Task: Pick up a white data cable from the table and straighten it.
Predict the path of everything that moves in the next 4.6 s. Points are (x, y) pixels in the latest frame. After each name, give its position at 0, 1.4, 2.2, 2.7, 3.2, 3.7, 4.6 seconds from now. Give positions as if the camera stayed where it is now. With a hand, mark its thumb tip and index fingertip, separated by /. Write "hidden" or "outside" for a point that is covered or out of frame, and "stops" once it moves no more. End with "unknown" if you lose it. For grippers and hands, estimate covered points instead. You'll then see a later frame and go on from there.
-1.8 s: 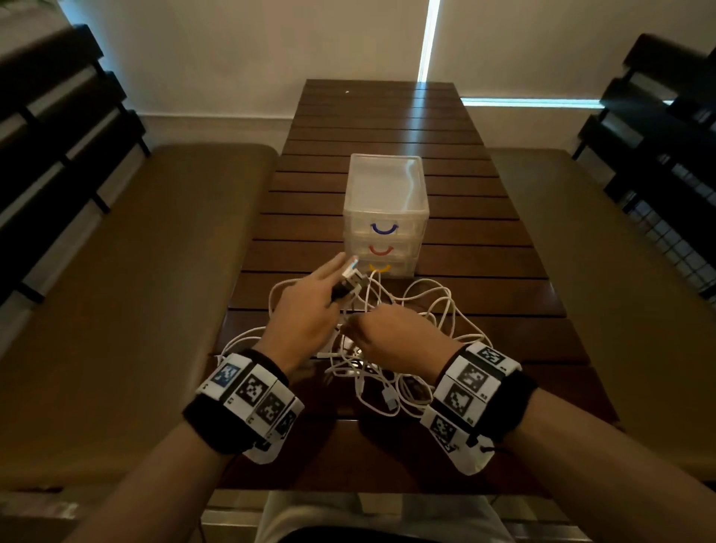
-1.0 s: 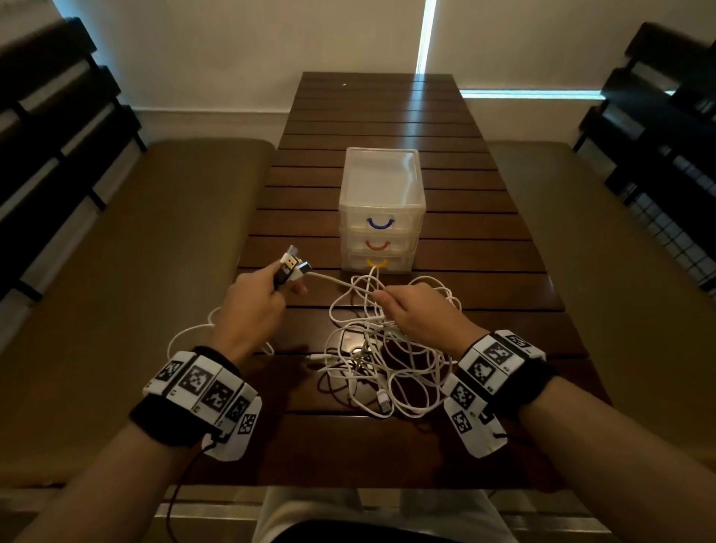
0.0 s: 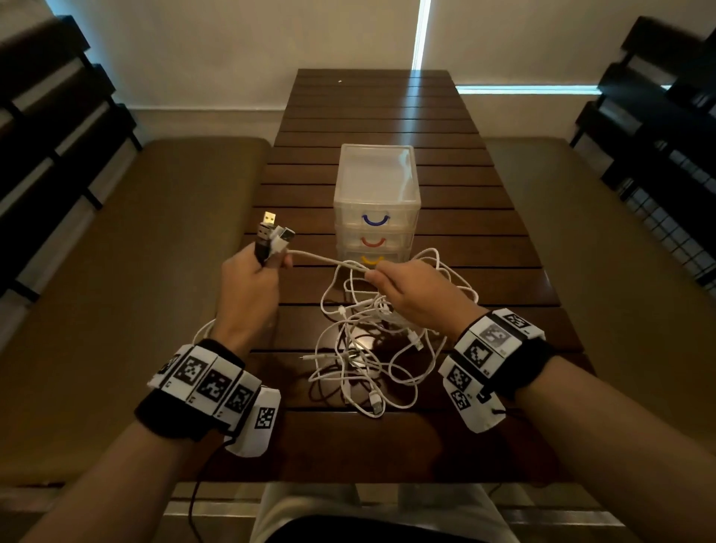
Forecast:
bundle of USB cables: (270, 240) (318, 263) (283, 259) (301, 285) (163, 283) (143, 273) (119, 280)
white data cable: (324, 260) (338, 283) (330, 276) (265, 257) (249, 288) (231, 273) (181, 305)
left hand: (281, 244)/(295, 264) (322, 262)/(325, 218) (292, 266)/(303, 284) (288, 297)/(300, 290) (144, 295)/(153, 301) (131, 284)/(152, 285) (109, 288)/(130, 287)
right hand: (366, 272)/(378, 290) (356, 304)/(375, 324) (369, 293)/(380, 314) (319, 295)/(334, 304) (282, 323)/(276, 309) (203, 337)/(208, 322) (217, 309)/(223, 295)

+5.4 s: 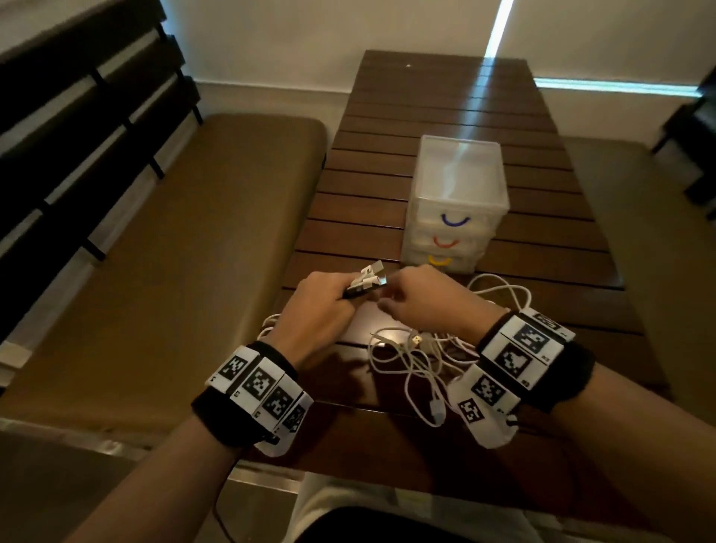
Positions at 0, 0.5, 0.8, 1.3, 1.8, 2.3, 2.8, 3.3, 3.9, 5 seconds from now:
bundle of USB cables: (364, 282) (411, 323) (408, 304) (444, 299) (433, 278) (387, 269) (393, 272) (393, 288) (408, 300) (372, 279)
tangled pile of white cables: (431, 349) (431, 349) (482, 335) (514, 362) (541, 331) (508, 345) stops
white data cable: hidden (426, 415) (428, 373) (463, 294) (457, 273) (414, 307) (418, 306) (452, 291) (448, 285) (389, 257)
left hand: (362, 291)/(382, 299) (418, 330)/(421, 351) (425, 304)/(426, 330) (473, 325)/(473, 320) (459, 282)/(443, 309) (406, 262)/(414, 295) (430, 272)/(423, 300) (414, 309)/(419, 297) (434, 320)/(422, 307) (391, 273)/(391, 296)
right hand: (377, 302)/(381, 306) (454, 429)/(428, 401) (424, 364)/(434, 369) (464, 287)/(463, 314) (460, 265)/(443, 272) (399, 316)/(404, 279) (411, 321)/(409, 323) (422, 319)/(429, 306) (430, 303)/(418, 306) (399, 320)/(383, 295)

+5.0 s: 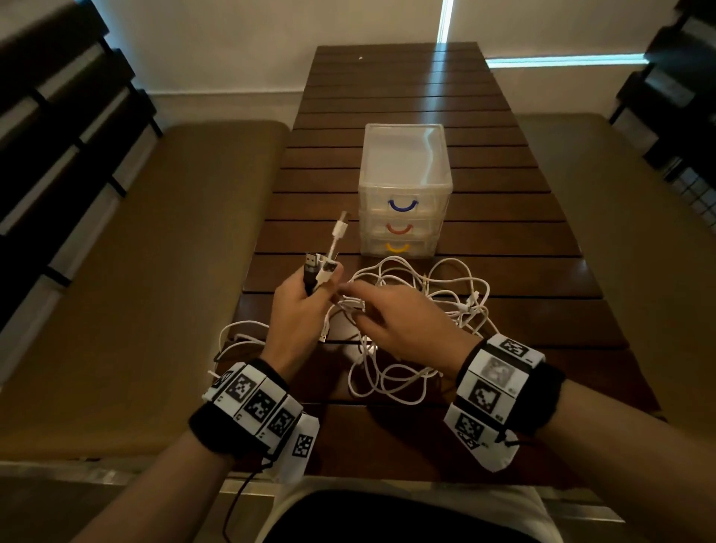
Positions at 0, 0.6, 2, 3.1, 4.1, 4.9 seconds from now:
bundle of USB cables: (318, 272) (301, 270) (359, 304) (268, 252) (318, 267) (346, 277)
white data cable: (333, 249) (334, 316) (376, 297) (330, 268) (347, 294) (362, 292)
left hand: (336, 264)/(339, 287) (322, 254)/(320, 296) (362, 313)/(375, 313) (286, 250)/(306, 259) (330, 263)/(341, 291) (333, 298)/(369, 250)
right hand: (351, 311)/(334, 288) (347, 328)/(349, 325) (369, 300)/(374, 287) (366, 291)/(374, 315) (360, 296)/(375, 318) (362, 276)/(374, 293)

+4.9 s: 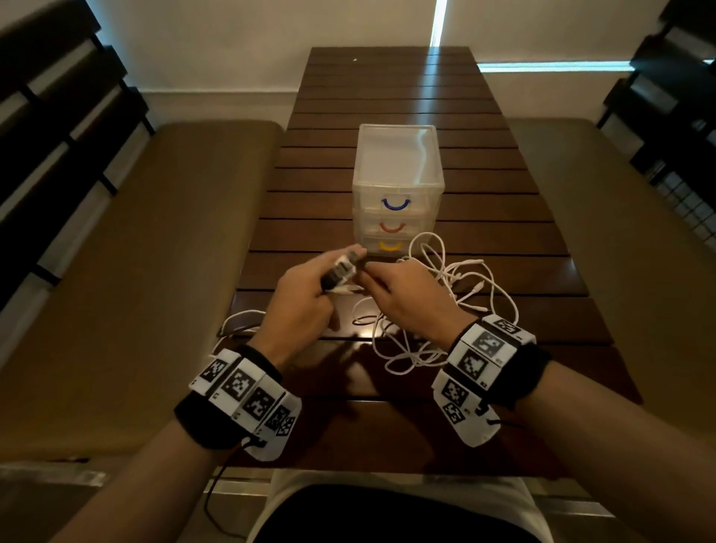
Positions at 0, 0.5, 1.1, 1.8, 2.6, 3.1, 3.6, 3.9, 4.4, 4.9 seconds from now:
bundle of USB cables: (340, 273) (337, 266) (282, 243) (296, 263) (334, 289) (263, 252) (247, 244) (262, 246) (334, 280) (317, 265)
white data cable: (356, 288) (354, 283) (333, 242) (338, 270) (356, 292) (326, 263) (334, 254) (338, 200) (313, 229) (347, 278)
left hand: (327, 294)/(363, 247) (346, 264)/(343, 298) (296, 238)/(316, 237) (300, 266)/(311, 268) (327, 298)/(340, 304) (268, 261)/(286, 256) (255, 251)/(275, 256) (263, 253)/(281, 231) (338, 288)/(350, 284) (331, 258)/(341, 271)
right hand: (356, 272)/(367, 290) (368, 285)/(383, 309) (361, 254)/(369, 269) (367, 275)/(378, 295) (362, 293)/(383, 315) (378, 273)/(391, 306) (406, 275)/(406, 278) (406, 226)/(405, 235) (351, 264)/(353, 274) (374, 296)/(376, 294)

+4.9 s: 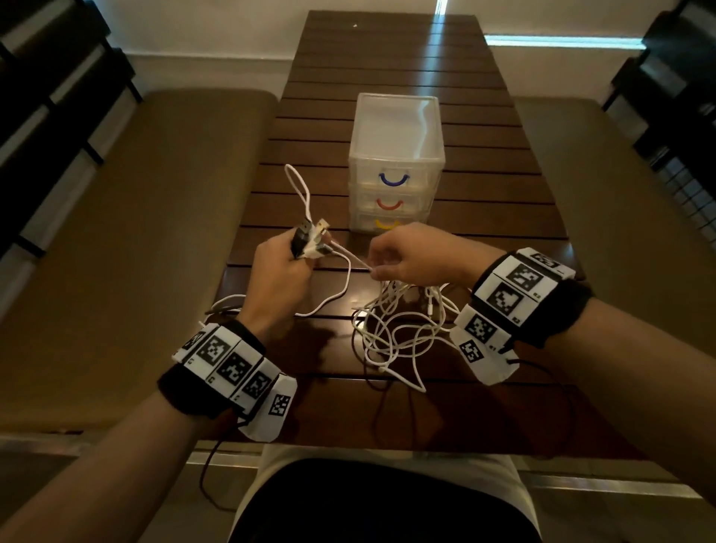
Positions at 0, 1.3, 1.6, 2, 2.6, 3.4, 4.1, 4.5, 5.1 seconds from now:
bundle of USB cables: (310, 241) (223, 246) (149, 241) (128, 247) (189, 219) (421, 260) (416, 261) (398, 243) (361, 228)
tangled pile of white cables: (403, 327) (403, 327) (403, 327) (403, 327) (403, 327) (403, 327) (425, 319) (432, 310) (426, 299)
white data cable: (341, 255) (299, 269) (240, 292) (205, 311) (191, 305) hidden hidden hidden hidden
white data cable: hidden hidden hidden hidden hidden hidden (436, 268) (428, 246) (381, 234)
left hand: (324, 234)/(334, 247) (211, 261)/(223, 265) (133, 246)/(146, 254) (110, 250)/(132, 250) (186, 238)/(216, 240) (426, 270)/(423, 290) (417, 270)/(433, 287) (415, 241)/(412, 269) (388, 225)/(394, 226)
right hand: (368, 274)/(371, 273) (372, 273)/(375, 275) (346, 275)/(351, 276) (338, 277)/(343, 280) (372, 257)/(374, 262) (457, 301)/(426, 298) (444, 281)/(441, 284) (445, 261)/(427, 254) (375, 241)/(368, 260)

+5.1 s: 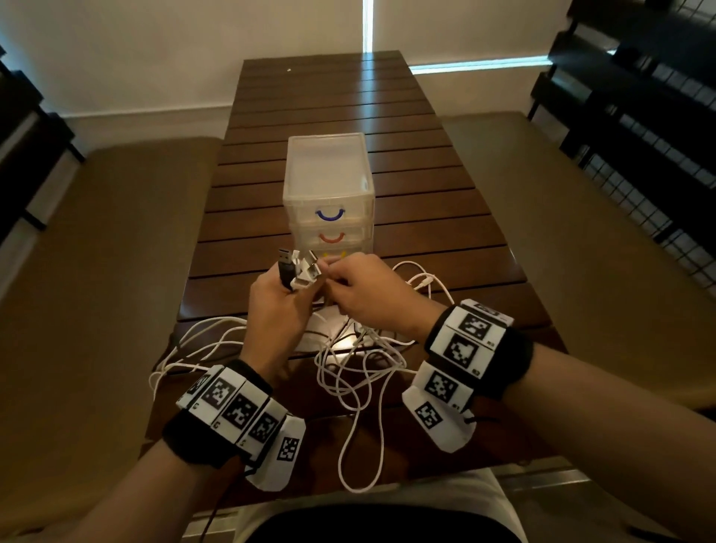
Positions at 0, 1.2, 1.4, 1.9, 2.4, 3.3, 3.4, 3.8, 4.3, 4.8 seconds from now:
bundle of USB cables: (298, 270) (205, 258) (181, 242) (307, 290) (191, 258) (299, 291) (286, 287) (239, 263) (220, 257) (205, 254)
white data cable: (319, 272) (281, 298) (268, 310) (324, 297) (272, 283) (327, 308) (319, 308) (286, 275) (279, 272) (269, 265)
left hand: (323, 263)/(331, 262) (225, 236)/(254, 279) (203, 218)/(241, 266) (308, 296)/(315, 312) (217, 251)/(238, 264) (296, 297)/(302, 297) (287, 290)/(293, 297) (245, 267)/(254, 272) (226, 260)/(243, 267) (216, 254)/(237, 258)
right hand: (315, 279)/(311, 298) (280, 319)/(304, 340) (289, 323)/(323, 347) (310, 296)/(329, 316) (314, 307)/(350, 331) (315, 329)/(328, 341) (316, 334)/(321, 342) (313, 311)/(306, 302) (331, 303)/(323, 277) (321, 320)/(332, 306)

